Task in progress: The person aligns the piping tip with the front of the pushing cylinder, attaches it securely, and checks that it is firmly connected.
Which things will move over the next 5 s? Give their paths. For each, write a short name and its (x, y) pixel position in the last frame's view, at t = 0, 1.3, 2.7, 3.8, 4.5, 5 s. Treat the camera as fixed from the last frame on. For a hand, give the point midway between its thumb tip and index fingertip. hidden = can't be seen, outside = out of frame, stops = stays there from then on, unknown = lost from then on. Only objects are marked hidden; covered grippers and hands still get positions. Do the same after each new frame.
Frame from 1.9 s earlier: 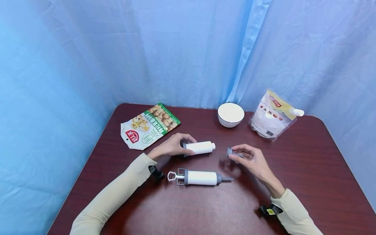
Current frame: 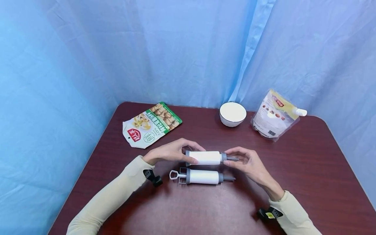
right hand: (228, 158) (228, 153) (228, 154) (226, 154) (225, 152) (224, 150)

